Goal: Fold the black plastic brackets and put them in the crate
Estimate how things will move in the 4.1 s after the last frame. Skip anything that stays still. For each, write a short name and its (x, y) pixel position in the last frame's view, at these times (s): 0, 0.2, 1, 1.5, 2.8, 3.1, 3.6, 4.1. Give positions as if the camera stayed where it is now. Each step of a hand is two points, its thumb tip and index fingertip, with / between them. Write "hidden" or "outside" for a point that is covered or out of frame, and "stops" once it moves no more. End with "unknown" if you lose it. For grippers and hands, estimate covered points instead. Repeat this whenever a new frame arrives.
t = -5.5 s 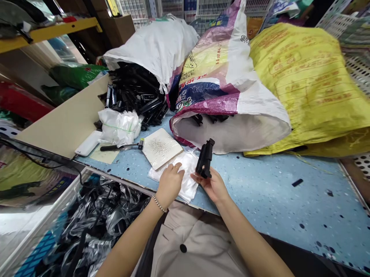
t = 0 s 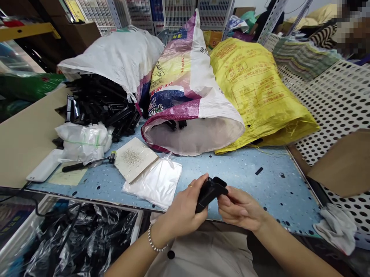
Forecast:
black plastic bracket: (209, 192) (207, 195) (202, 198) (198, 192) (192, 196) (190, 195) (182, 183) (201, 182)
left hand: (204, 207)/(207, 174) (202, 210)/(208, 177) (200, 211)/(199, 175) (199, 204)/(197, 175) (197, 198)/(190, 174) (196, 196)/(189, 172) (191, 181)/(183, 166) (204, 181)/(203, 173)
right hand: (223, 187)/(228, 204) (219, 195)/(225, 208) (216, 198)/(223, 206) (213, 184)/(213, 198) (202, 177)/(203, 183) (199, 176)/(201, 180) (195, 197)/(196, 188) (188, 132)/(186, 136)

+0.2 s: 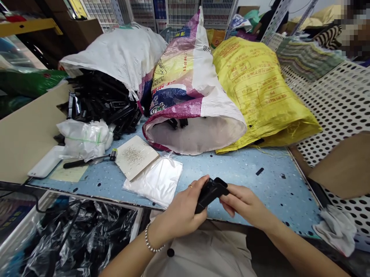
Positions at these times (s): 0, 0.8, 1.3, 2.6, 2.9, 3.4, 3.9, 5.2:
black plastic bracket: (209, 193) (205, 196) (201, 190) (194, 194) (192, 193) (184, 181) (203, 180) (199, 174)
left hand: (203, 208)/(210, 176) (200, 209)/(201, 174) (200, 202)/(199, 173) (198, 197)/(191, 173) (196, 195)/(190, 171) (192, 179)/(184, 165) (205, 180)/(204, 172) (182, 151)/(188, 152)
right hand: (220, 194)/(226, 206) (217, 197)/(223, 205) (214, 183)/(214, 197) (204, 176)/(204, 182) (201, 174)/(202, 178) (196, 195)/(197, 187) (190, 131)/(188, 135) (194, 181)/(191, 174)

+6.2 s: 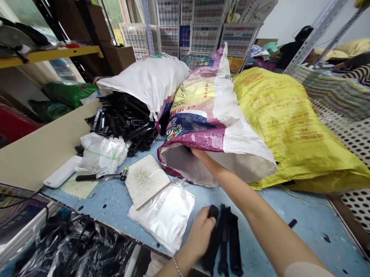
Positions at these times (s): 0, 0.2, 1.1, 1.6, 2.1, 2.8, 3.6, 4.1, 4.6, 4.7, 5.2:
black plastic bracket: (212, 239) (252, 242) stops
black plastic bracket: hidden hidden (196, 220) (196, 222) (231, 229) stops
black plastic bracket: hidden hidden hidden hidden hidden (221, 233) (198, 227) (210, 233) (217, 229) stops
black plastic bracket: hidden hidden hidden hidden hidden hidden hidden hidden (189, 162) (188, 173) (206, 231)
left hand: (211, 215)/(215, 208) (208, 211)/(208, 195) (201, 197)/(198, 197) (196, 208)/(187, 194) (208, 215)/(202, 198) (234, 228)/(222, 209) (209, 229)/(190, 202) (206, 225)/(201, 205) (197, 207)/(193, 194) (191, 198)/(185, 183) (215, 234)/(195, 200)

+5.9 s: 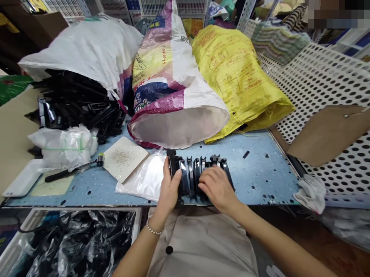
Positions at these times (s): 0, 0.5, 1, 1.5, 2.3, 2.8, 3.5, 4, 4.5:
black plastic bracket: (190, 178) (190, 178) (190, 178) (190, 178) (190, 178) (190, 178) (182, 167) (174, 151) (174, 179)
black plastic bracket: (176, 175) (184, 200) (190, 176) (174, 160) (167, 189) (110, 222) hidden hidden hidden
small clear plastic bag: hidden hidden hidden hidden (153, 177) (112, 217) hidden hidden hidden
left hand: (179, 171)/(168, 159) (188, 183)/(194, 190) (169, 183)/(168, 178) (159, 179)/(154, 186) (147, 188)/(152, 166) (117, 256)/(126, 240) (138, 204)/(138, 208) (158, 173)/(157, 179) (143, 180)/(149, 163)
right hand: (199, 187)/(198, 182) (209, 193)/(199, 177) (191, 196)/(190, 184) (179, 172)/(175, 172) (178, 188)/(171, 199) (164, 209)/(152, 201) (192, 157)/(184, 153) (175, 164)/(173, 165) (175, 187)/(172, 191)

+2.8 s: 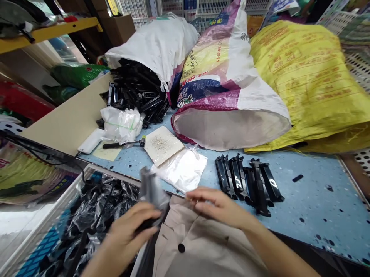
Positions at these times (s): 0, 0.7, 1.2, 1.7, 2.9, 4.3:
black plastic bracket: (240, 178) (240, 178) (240, 178) (240, 178) (226, 177) (211, 149)
black plastic bracket: (225, 177) (220, 168) (219, 150) (211, 177) hidden hidden
left hand: (152, 227)/(160, 216) (169, 189)/(168, 193) (191, 167)/(189, 172) (177, 169)/(186, 155) (153, 198)/(147, 207) (192, 169)/(189, 161)
right hand: (200, 203)/(189, 191) (233, 162)/(224, 155) (217, 163)/(213, 163) (212, 186)/(206, 189) (237, 166)/(225, 163) (208, 161)/(206, 162)

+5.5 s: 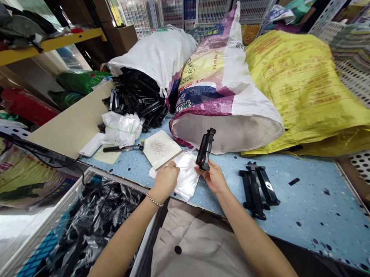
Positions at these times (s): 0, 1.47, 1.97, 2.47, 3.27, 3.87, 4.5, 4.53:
black plastic bracket: (253, 192) (236, 195) (219, 159) (213, 152) (208, 152) (213, 160) (191, 183) (189, 185)
left hand: (173, 174)/(180, 172) (134, 216)/(124, 232) (193, 173)/(190, 175) (191, 174)/(189, 176) (185, 171)/(182, 170) (173, 172)/(180, 171) (168, 181)/(178, 161) (170, 182)/(181, 163)
right hand: (201, 163)/(201, 161) (248, 181)/(238, 181) (224, 172)/(219, 170) (216, 163)/(211, 161) (207, 161)/(204, 161) (213, 173)/(208, 174) (198, 188)/(199, 194) (197, 188)/(198, 195)

